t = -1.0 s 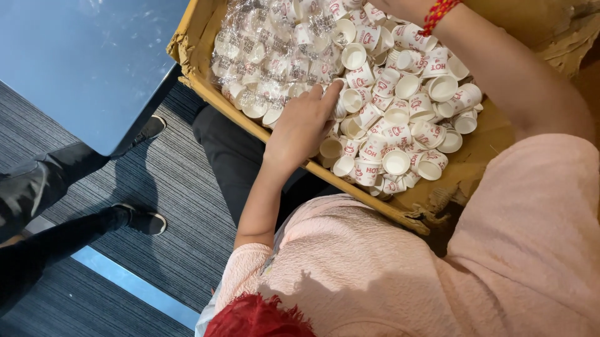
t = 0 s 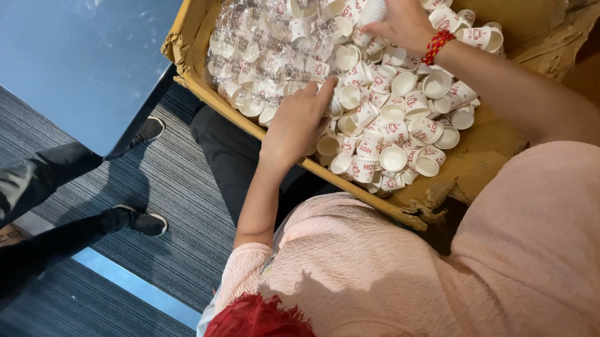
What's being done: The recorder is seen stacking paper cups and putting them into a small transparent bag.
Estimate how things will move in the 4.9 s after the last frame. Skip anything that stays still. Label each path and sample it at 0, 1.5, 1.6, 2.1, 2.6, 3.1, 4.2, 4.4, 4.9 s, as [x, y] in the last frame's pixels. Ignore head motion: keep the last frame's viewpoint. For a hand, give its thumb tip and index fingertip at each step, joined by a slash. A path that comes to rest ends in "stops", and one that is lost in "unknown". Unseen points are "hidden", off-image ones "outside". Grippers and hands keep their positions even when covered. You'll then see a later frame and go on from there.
tall stack of white paper cups: [373, 13] [341, 54] [340, 55] [323, 79] [320, 82] [328, 85] stops
left hand: [324, 119]/[331, 76] [336, 100]/[306, 40] [338, 103]/[308, 40] [343, 110]/[310, 41] [340, 103]/[312, 48] [343, 106]/[320, 49] stops
right hand: [369, 24]/[390, 23] [339, 73]/[346, 37] [342, 65]/[348, 40] [339, 72]/[330, 65] [355, 62]/[353, 58] [375, 90]/[356, 85] [362, 77]/[367, 74] [352, 93]/[356, 87] [357, 56]/[367, 52]

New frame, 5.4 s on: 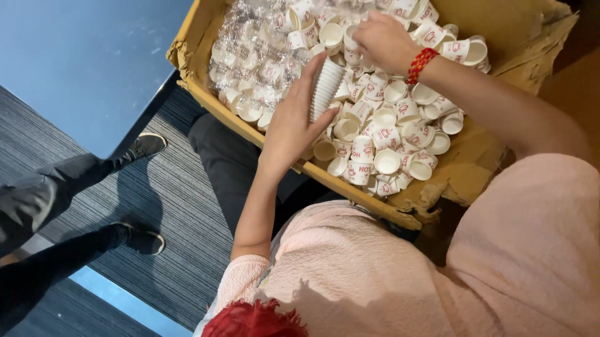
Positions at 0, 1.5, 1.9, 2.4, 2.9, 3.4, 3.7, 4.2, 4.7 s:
left hand: [339, 108]/[317, 50] [341, 113]/[322, 61] [340, 111]/[322, 62] [341, 112]/[325, 63] [341, 113]/[326, 63] [333, 105]/[323, 75] [322, 94]/[322, 75] stops
right hand: [358, 46]/[364, 42] [355, 70]/[348, 69] [358, 71]/[349, 68] [356, 74]/[347, 73] [355, 81]/[346, 76] [352, 83]/[345, 79] [349, 87]/[343, 81] [348, 91]/[342, 84] [348, 96]/[344, 85]

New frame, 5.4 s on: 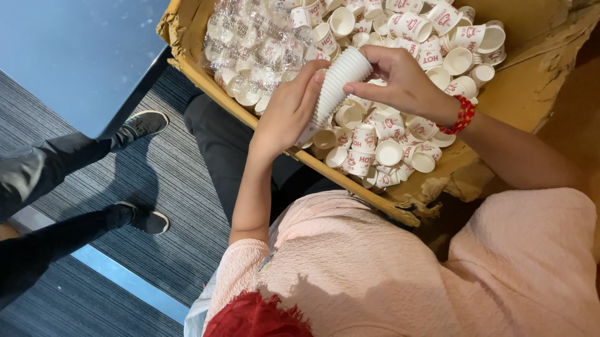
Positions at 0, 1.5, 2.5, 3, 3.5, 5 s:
tall stack of white paper cups: [336, 88] [334, 89] [335, 95] [334, 96] [332, 96] [333, 103]
left hand: [320, 75]/[329, 64] [319, 77]/[326, 75] [322, 79]/[327, 79] [323, 79]/[329, 77] [323, 80]/[329, 76] [329, 87]/[330, 81]
right hand: [350, 91]/[346, 75] [340, 99]/[347, 77] [340, 103]/[334, 75] [338, 108]/[334, 76] [335, 111]/[333, 76] [332, 123]/[335, 81]

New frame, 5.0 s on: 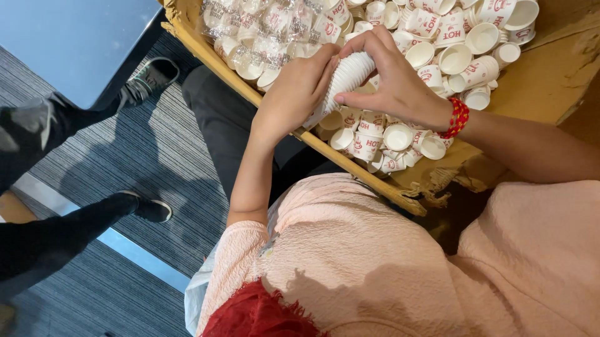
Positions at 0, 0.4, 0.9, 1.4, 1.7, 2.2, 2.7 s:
tall stack of white paper cups: [343, 80] [343, 80] [344, 79] [359, 42] [363, 34] [349, 68] [294, 29]
left hand: [339, 60]/[340, 54] [339, 61]/[339, 54] [338, 61]/[339, 52] [331, 89]/[348, 14] [324, 90]/[348, 17] [348, 110]/[340, 12] [330, 73]/[248, 27]
right hand: [341, 101]/[346, 54] [339, 103]/[348, 52] [337, 107]/[349, 50] [346, 83]/[362, 30] [349, 76]/[362, 26] [344, 103]/[348, 32] [374, 16]/outside

